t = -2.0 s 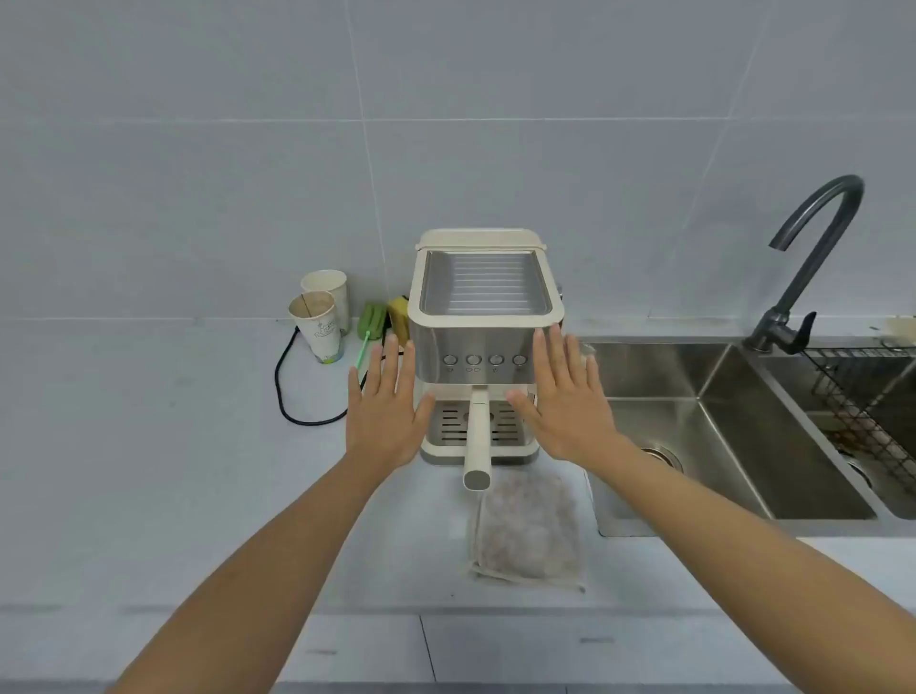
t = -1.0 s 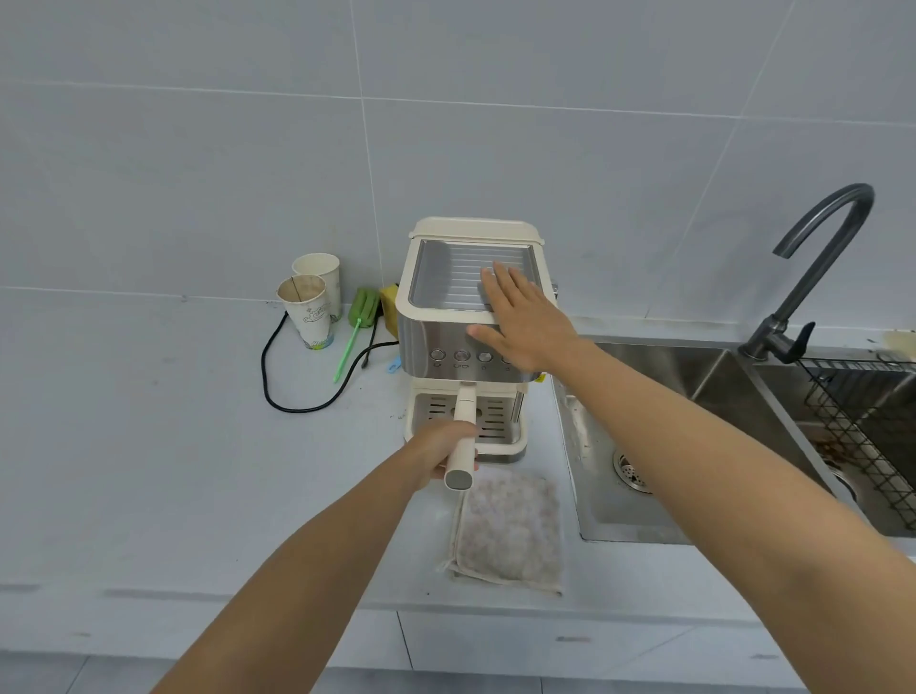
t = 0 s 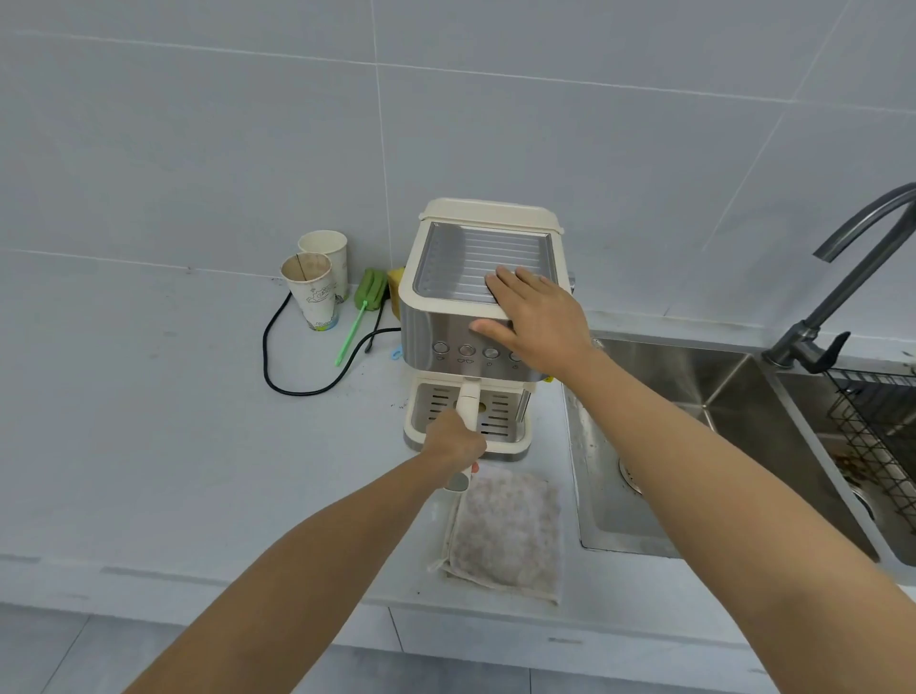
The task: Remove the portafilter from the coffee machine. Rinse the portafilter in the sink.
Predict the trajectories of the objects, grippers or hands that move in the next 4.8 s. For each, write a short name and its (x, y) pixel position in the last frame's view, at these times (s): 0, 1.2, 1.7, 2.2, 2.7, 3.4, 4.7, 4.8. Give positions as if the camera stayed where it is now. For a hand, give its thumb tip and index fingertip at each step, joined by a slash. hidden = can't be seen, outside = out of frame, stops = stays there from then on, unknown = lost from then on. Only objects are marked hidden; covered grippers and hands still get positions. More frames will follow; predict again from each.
portafilter with cream handle: (468, 406) (394, 373) (417, 393) (428, 454) (473, 472) (578, 451) (741, 351) (742, 353)
left hand: (476, 442)/(462, 423) (382, 401)/(398, 391) (380, 428)/(395, 415) (392, 504)/(401, 484) (442, 529)/(448, 511) (540, 505)/(543, 490) (702, 404)/(707, 395) (704, 405)/(709, 395)
right hand: (474, 320)/(492, 281) (474, 320)/(498, 288) (477, 326)/(499, 291) (475, 319)/(494, 275) (517, 313)/(551, 267) (664, 411)/(675, 403) (821, 325)/(806, 328) (813, 328)/(812, 327)

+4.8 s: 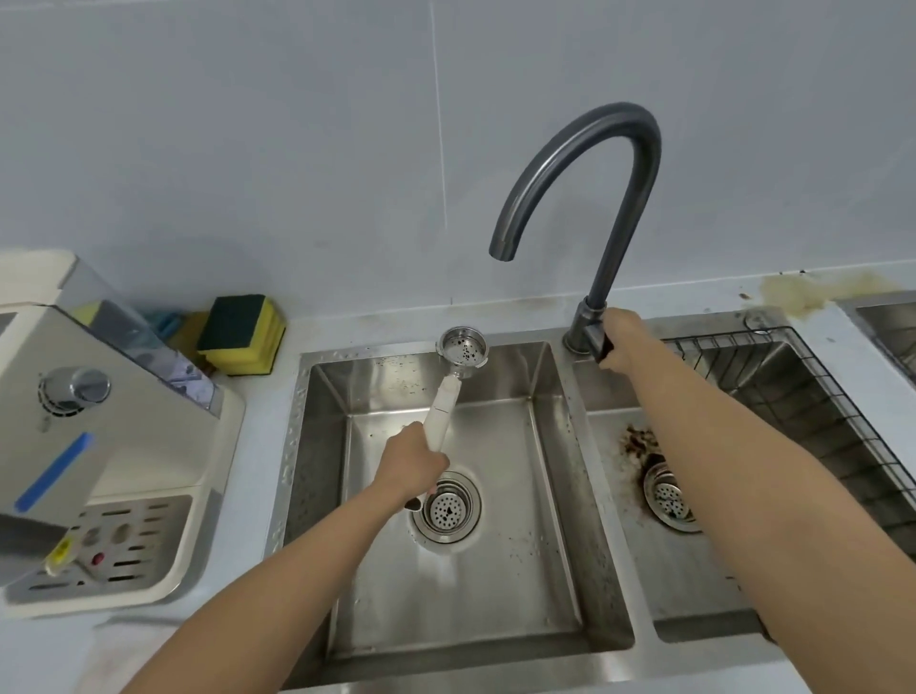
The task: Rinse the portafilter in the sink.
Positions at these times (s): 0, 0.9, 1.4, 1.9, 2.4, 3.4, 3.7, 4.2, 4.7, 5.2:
portafilter with cream handle: (447, 395) (462, 396) (467, 399) (467, 398) (470, 400) (478, 405) (476, 400) (477, 409) (468, 399) (458, 387)
left hand: (436, 457)/(431, 450) (449, 457)/(448, 449) (452, 460)/(451, 452) (452, 460)/(451, 452) (455, 464)/(453, 454) (459, 468)/(462, 452) (457, 461)/(457, 447) (457, 469)/(460, 453) (452, 458)/(451, 444) (435, 442)/(428, 422)
right hand: (587, 311)/(580, 313) (608, 339)/(604, 329) (608, 344)/(608, 334) (606, 345)/(611, 334) (607, 340)/(607, 335) (510, 384)/(503, 344) (516, 378)/(501, 339) (517, 377)/(490, 347) (499, 381)/(485, 359) (503, 375)/(488, 359)

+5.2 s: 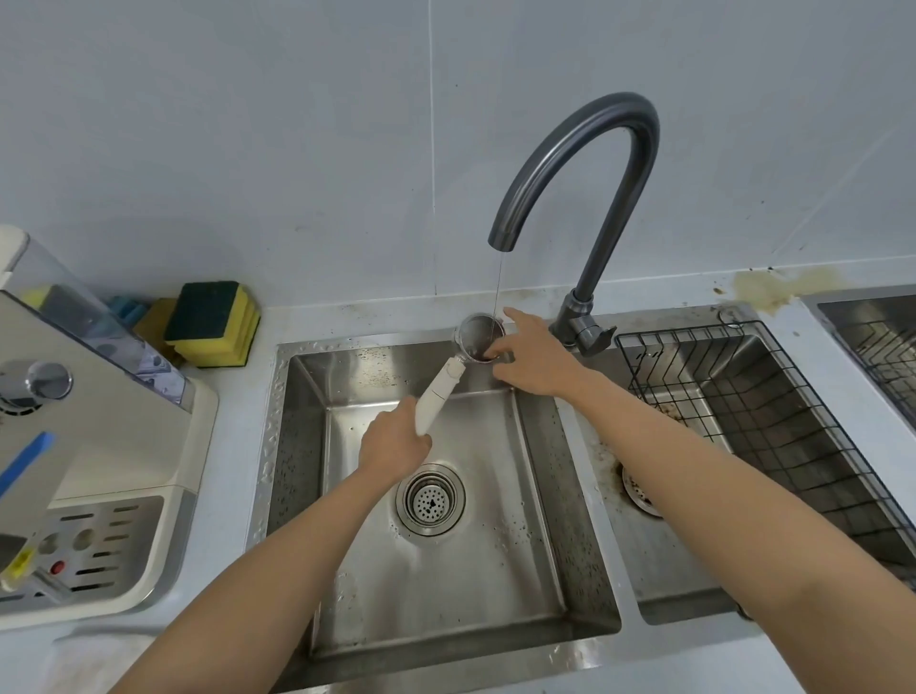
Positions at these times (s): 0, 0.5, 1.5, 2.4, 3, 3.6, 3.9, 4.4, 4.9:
portafilter with cream handle: (445, 379) (433, 354) (450, 358) (478, 344) (472, 369) (476, 399) (465, 401) (458, 392) (447, 385)
left hand: (422, 435)/(415, 415) (388, 396)/(379, 376) (370, 407)/(384, 382) (475, 406)/(469, 394) (466, 437)/(461, 426) (479, 466)/(473, 459) (465, 469)/(458, 463) (454, 464)/(447, 457) (441, 451)/(437, 447)
right hand: (494, 367)/(477, 351) (488, 370)/(491, 337) (477, 378)/(485, 330) (486, 297)/(513, 258) (478, 344)/(498, 291) (487, 369)/(493, 342) (484, 380)/(464, 350) (488, 380)/(464, 336) (496, 354)/(487, 325)

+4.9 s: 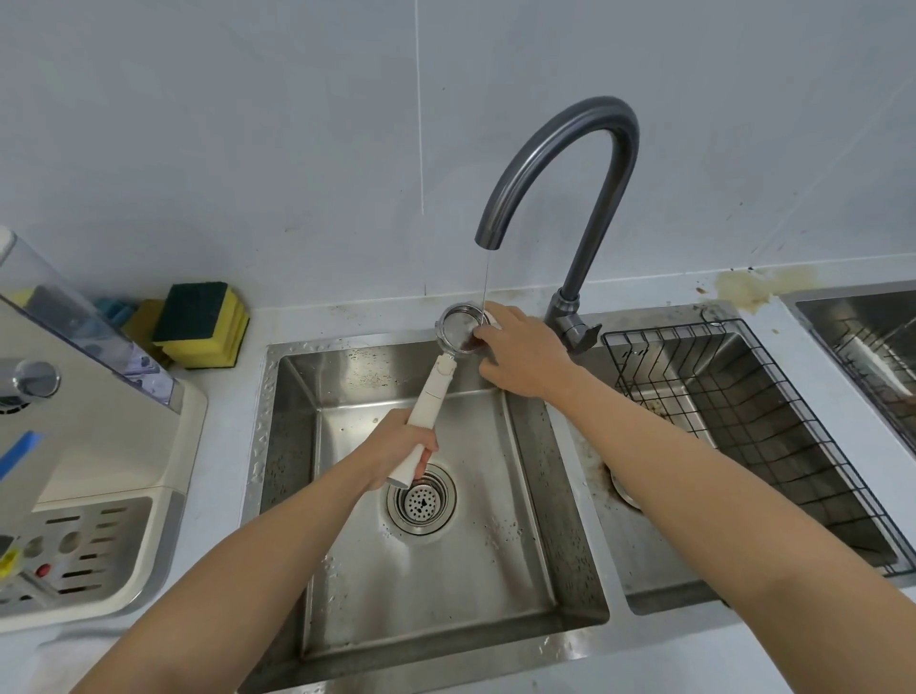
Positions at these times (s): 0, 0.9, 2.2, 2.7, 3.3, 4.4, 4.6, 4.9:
portafilter with cream handle: (437, 382) (438, 388) (439, 386) (434, 367) (427, 364) (428, 347) (431, 364) (442, 366)
left hand: (431, 448)/(428, 443) (432, 453)/(429, 448) (429, 451)/(425, 443) (429, 434)/(426, 424) (416, 432)/(417, 417) (387, 388)/(379, 372) (422, 425)/(414, 415) (442, 441)/(426, 429)
right hand: (484, 352)/(476, 323) (492, 358)/(475, 331) (488, 359)/(475, 328) (476, 359)/(451, 329) (481, 341)/(476, 307) (467, 321)/(478, 310) (487, 295)/(475, 300) (494, 305)/(477, 305)

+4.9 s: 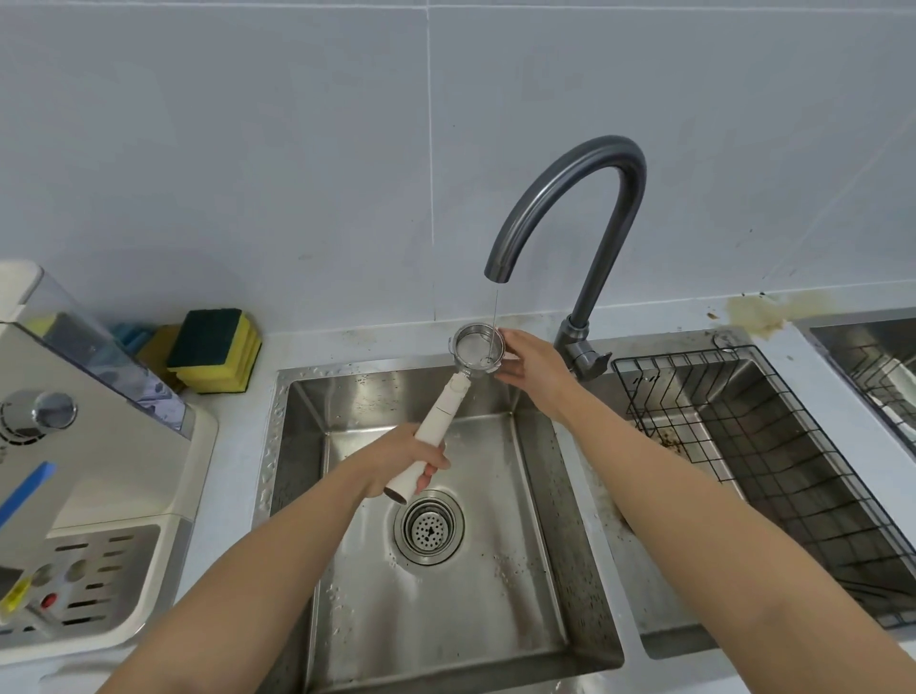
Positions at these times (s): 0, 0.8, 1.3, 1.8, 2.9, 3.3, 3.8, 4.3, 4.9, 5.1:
portafilter with cream handle: (451, 395) (462, 390) (471, 399) (481, 405) (455, 404) (433, 408) (403, 425) (401, 449) (393, 476) (390, 485)
left hand: (450, 471)/(434, 459) (469, 452)/(462, 448) (482, 465)/(471, 462) (494, 471)/(486, 466) (464, 469)/(455, 463) (419, 477)/(418, 461) (352, 487)/(348, 454) (346, 507)/(348, 473) (328, 542)/(333, 502) (327, 551)/(332, 515)
right hand: (503, 334)/(486, 333) (505, 322)/(488, 321) (506, 337)/(493, 344) (581, 365)/(582, 373) (507, 389)/(516, 387) (408, 425)/(420, 423) (370, 450)/(379, 435) (371, 480)/(379, 463) (357, 517)/(350, 504) (352, 526)/(356, 503)

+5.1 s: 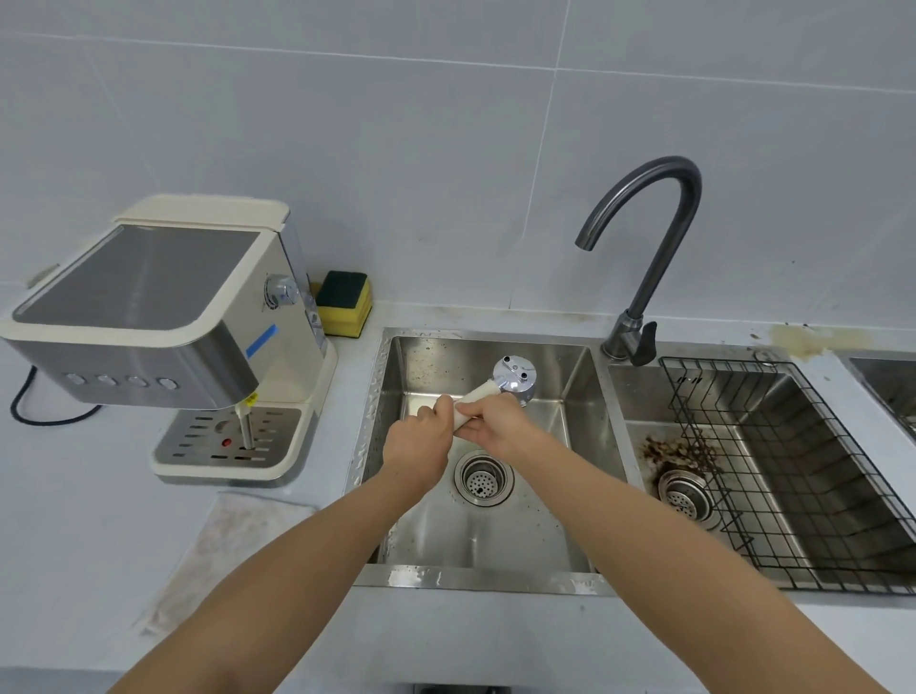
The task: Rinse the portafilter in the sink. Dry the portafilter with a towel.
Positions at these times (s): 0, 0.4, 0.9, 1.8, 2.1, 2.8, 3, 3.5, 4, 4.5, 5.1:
portafilter with cream handle: (482, 393) (477, 396) (458, 421) (285, 554) (152, 627) (93, 647) (96, 652) (136, 638) (143, 611) (161, 636) (154, 637)
stained white towel: (222, 555) (222, 555) (222, 555) (222, 555) (273, 548) (269, 543) (262, 534) (281, 512) (275, 497) (312, 501) (317, 501)
left hand: (431, 433)/(436, 409) (455, 454)/(452, 435) (466, 473)/(475, 476) (310, 604)/(305, 602) (180, 679)/(178, 679) outside (84, 688)/outside (125, 673)/(151, 692) (156, 648)/(143, 683) (171, 680)/outside (157, 687)/outside
right hand: (454, 414)/(453, 406) (443, 412)/(465, 402) (444, 424)/(455, 423) (355, 518)/(362, 528) (285, 547)/(295, 552) (227, 532)/(199, 541) (227, 494)/(175, 513) (239, 469)/(192, 500) (184, 503)/(177, 497) (217, 520)/(239, 500) (194, 511)/(234, 474)

